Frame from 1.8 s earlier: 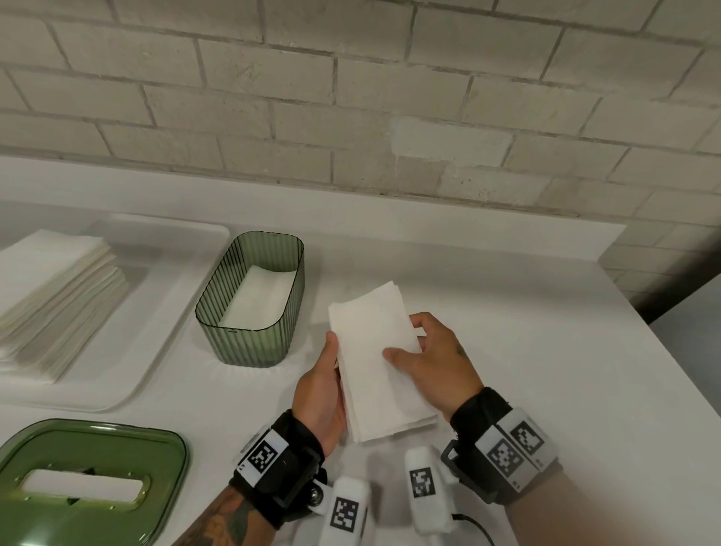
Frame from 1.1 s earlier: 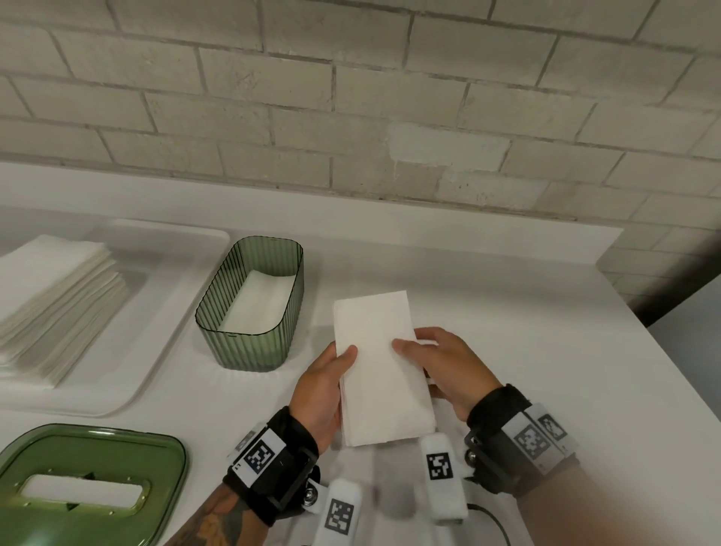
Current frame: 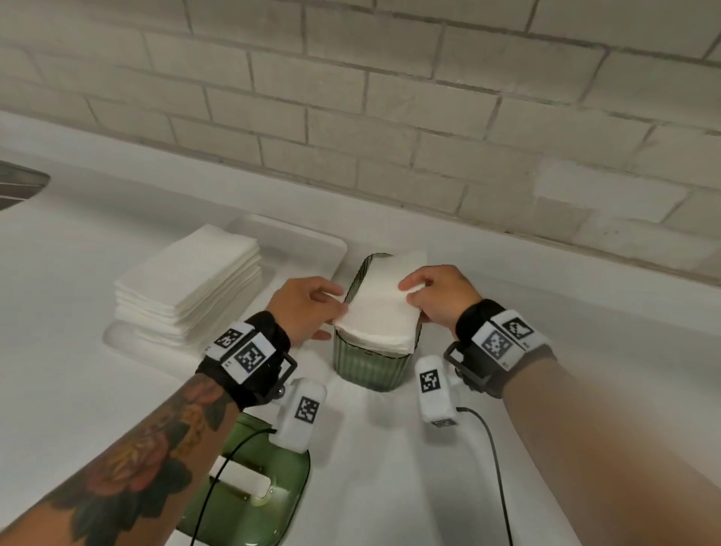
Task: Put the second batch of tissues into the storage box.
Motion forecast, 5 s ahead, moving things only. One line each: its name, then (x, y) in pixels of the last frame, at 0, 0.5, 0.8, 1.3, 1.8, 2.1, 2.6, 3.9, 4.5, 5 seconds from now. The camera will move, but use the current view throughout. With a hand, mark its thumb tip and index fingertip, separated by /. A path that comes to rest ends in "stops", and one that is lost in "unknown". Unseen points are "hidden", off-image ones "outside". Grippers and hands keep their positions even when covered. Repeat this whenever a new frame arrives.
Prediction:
stack of white folded tissues: (383, 302) (372, 318) (377, 322) (379, 330) (374, 310) (381, 328) (378, 328) (383, 327) (390, 330) (387, 316)
left hand: (347, 306)/(347, 294) (344, 306)/(344, 297) (347, 307)/(347, 299) (350, 314)/(351, 304) (350, 313)/(350, 304) (349, 314)/(349, 307) (352, 321)/(353, 319) (360, 322)/(362, 323) stops
right hand: (414, 295)/(397, 291) (391, 307)/(395, 308) (373, 310)/(378, 286) (389, 342)/(397, 332) (390, 347)/(363, 354) (380, 311)/(380, 322) (391, 294)/(397, 295) (401, 297)/(410, 291) (385, 335)/(380, 333) (383, 345)/(390, 351)

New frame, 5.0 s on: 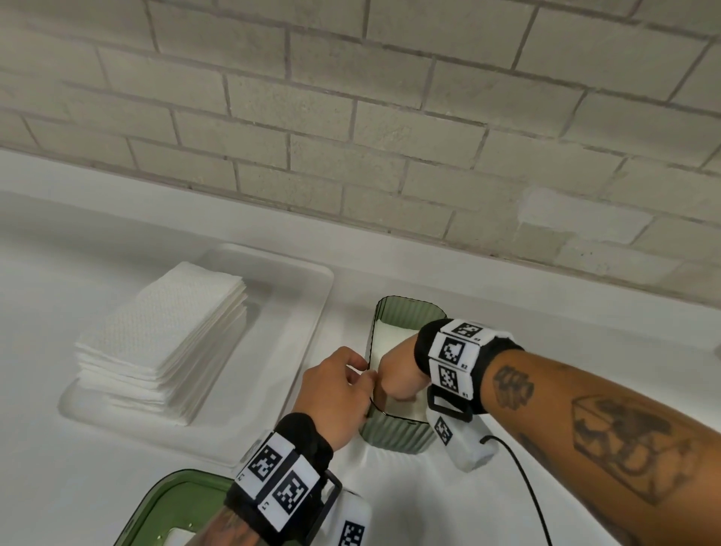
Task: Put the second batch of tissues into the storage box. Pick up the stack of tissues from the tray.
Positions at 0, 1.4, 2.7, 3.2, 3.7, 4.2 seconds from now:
stack of white folded tissues: (392, 353) (398, 359) (402, 373) stops
stack of white folded tissues: (162, 319) (162, 319) (162, 319) (175, 320) (177, 310) (169, 311)
left hand: (372, 367)/(370, 364) (371, 368)/(367, 368) (267, 311)/(269, 311) (130, 320)/(111, 336) (127, 321)/(122, 283) (124, 307)/(124, 276)
right hand: (393, 387)/(398, 392) (409, 400)/(416, 402) (393, 327)/(385, 331) (172, 331)/(194, 332) (184, 325)/(194, 313) (183, 333)/(191, 292)

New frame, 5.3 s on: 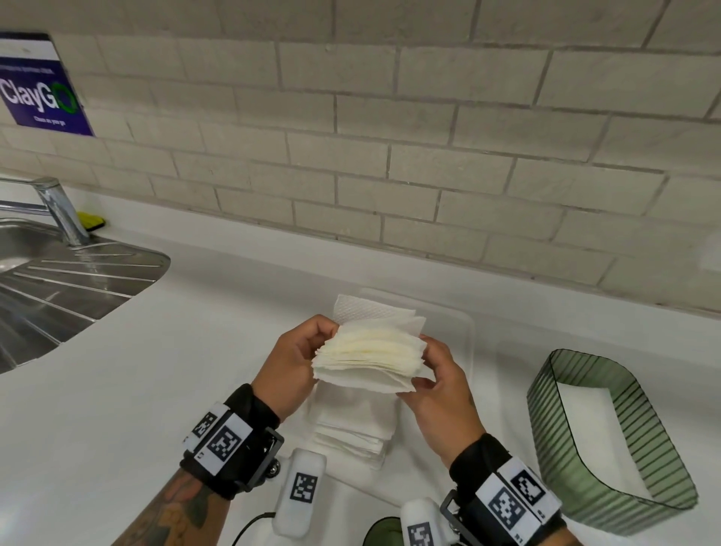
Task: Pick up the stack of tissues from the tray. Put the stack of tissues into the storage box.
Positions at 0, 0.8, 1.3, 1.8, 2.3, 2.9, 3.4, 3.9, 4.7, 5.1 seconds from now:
stack of white folded tissues: (370, 349) (375, 301) (368, 311) (367, 310) (436, 327) (631, 422) (606, 428) (617, 437) (604, 430) (606, 417)
left hand: (342, 363)/(343, 349) (357, 326)/(348, 270) (349, 329)/(348, 292) (344, 324)/(340, 309) (413, 328)/(409, 317) (582, 446)/(564, 419) (588, 447)/(574, 412) (584, 446)/(573, 411) (584, 446)/(571, 412) (584, 447)/(566, 413)
right hand: (379, 376)/(390, 340) (371, 333)/(383, 293) (387, 324)/(386, 293) (378, 342)/(374, 305) (457, 349)/(462, 305) (664, 440)/(635, 396) (634, 438)/(604, 407) (602, 414)/(599, 379) (580, 407)/(583, 422) (584, 435)/(562, 438)

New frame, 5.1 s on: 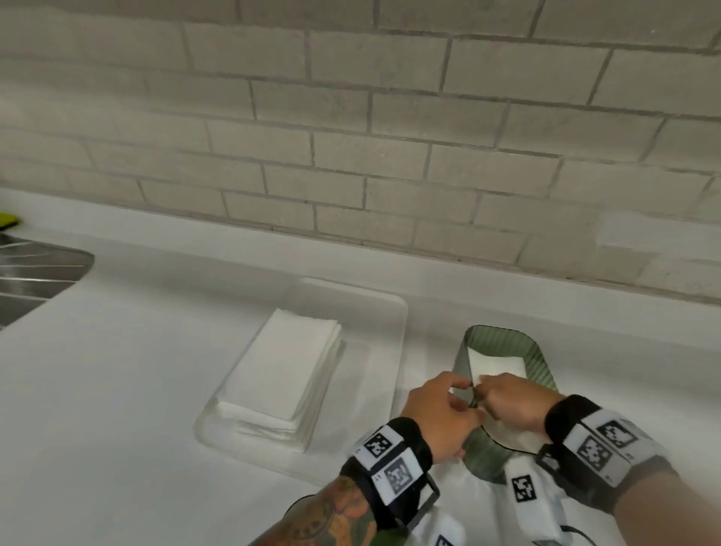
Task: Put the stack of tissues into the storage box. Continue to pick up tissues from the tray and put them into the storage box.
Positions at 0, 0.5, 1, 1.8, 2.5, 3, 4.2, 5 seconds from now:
stack of white folded tissues: (500, 383) (485, 396) (485, 396) (485, 396) (485, 396) (485, 396) hidden hidden
stack of white folded tissues: (281, 365) (281, 365) (284, 366) (282, 359) (268, 322) (268, 313) (520, 373) (500, 386)
left hand: (481, 411)/(472, 383) (273, 321)/(271, 311) (264, 352)/(263, 330) (266, 354)/(289, 319) (257, 333)/(258, 287) (255, 329)/(261, 287) (472, 395)/(464, 371) (478, 398)/(482, 368)
right hand: (486, 401)/(472, 406) (356, 346)/(348, 354) (306, 360)/(322, 357) (305, 351)/(309, 330) (294, 335)/(293, 291) (301, 330)/(290, 291) (539, 384)/(558, 342) (518, 406)/(511, 370)

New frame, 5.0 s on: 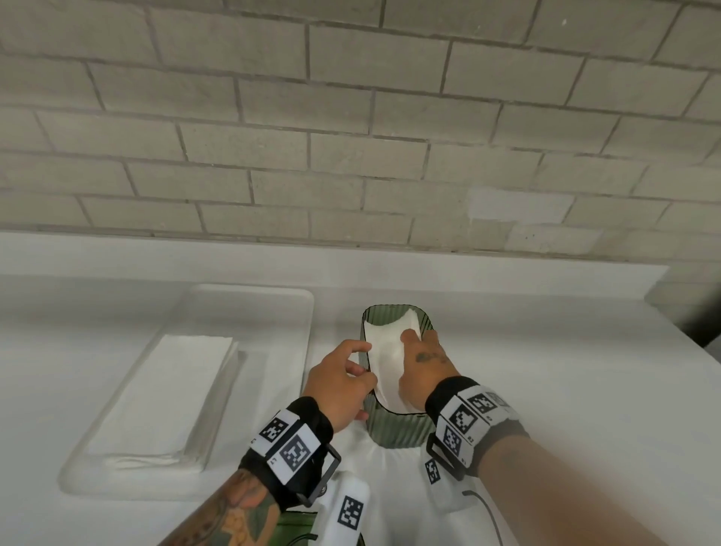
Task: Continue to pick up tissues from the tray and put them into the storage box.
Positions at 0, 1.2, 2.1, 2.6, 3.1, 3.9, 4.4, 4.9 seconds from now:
stack of white folded tissues: (390, 358) (388, 357) (392, 373) (394, 371) (383, 372) stops
stack of white folded tissues: (166, 395) (166, 395) (166, 395) (166, 395) (166, 395) (161, 386) (151, 345) (142, 347)
left hand: (371, 374)/(374, 345) (369, 374)/(376, 346) (372, 372)/(373, 344) (365, 375)/(365, 343) (139, 357)/(135, 356) (138, 386)/(150, 353) (121, 363)/(147, 321) (129, 363)/(128, 315)
right hand: (410, 374)/(404, 342) (396, 410)/(377, 352) (379, 401)/(375, 346) (383, 409)/(374, 341) (230, 358)/(240, 364) (187, 385)/(214, 369) (174, 363)/(174, 332) (165, 371)/(161, 314)

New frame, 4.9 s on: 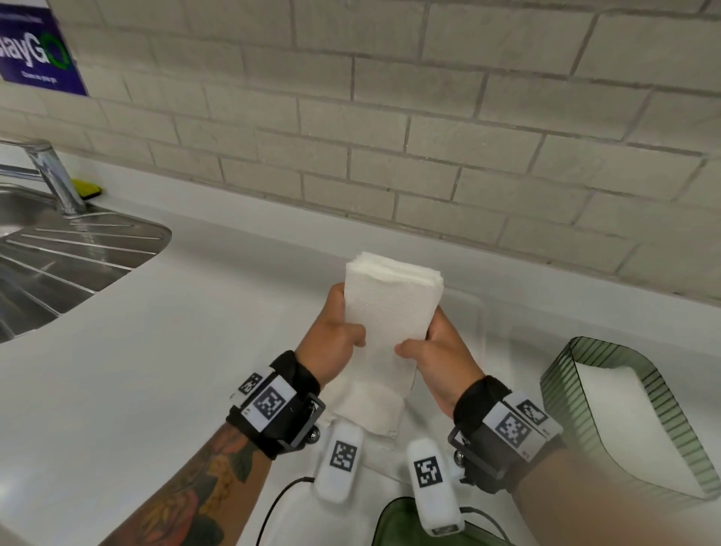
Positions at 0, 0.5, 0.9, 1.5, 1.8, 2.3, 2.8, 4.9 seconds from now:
stack of white folded tissues: (386, 324) (390, 319) (405, 318) (649, 376) (645, 406) (633, 415) (643, 419) (625, 436)
left hand: (364, 334)/(366, 290) (367, 324)/(362, 300) (381, 324)/(374, 307) (577, 383)/(570, 357) (598, 410)/(588, 385) (605, 415)/(597, 378) (607, 415)/(598, 378) unknown
right hand: (394, 350)/(392, 296) (409, 354)/(398, 299) (419, 352)/(412, 306) (684, 400)/(708, 344) (699, 427)/(661, 378) (672, 431)/(644, 395) (685, 469)/(646, 372) (655, 467)/(615, 395)

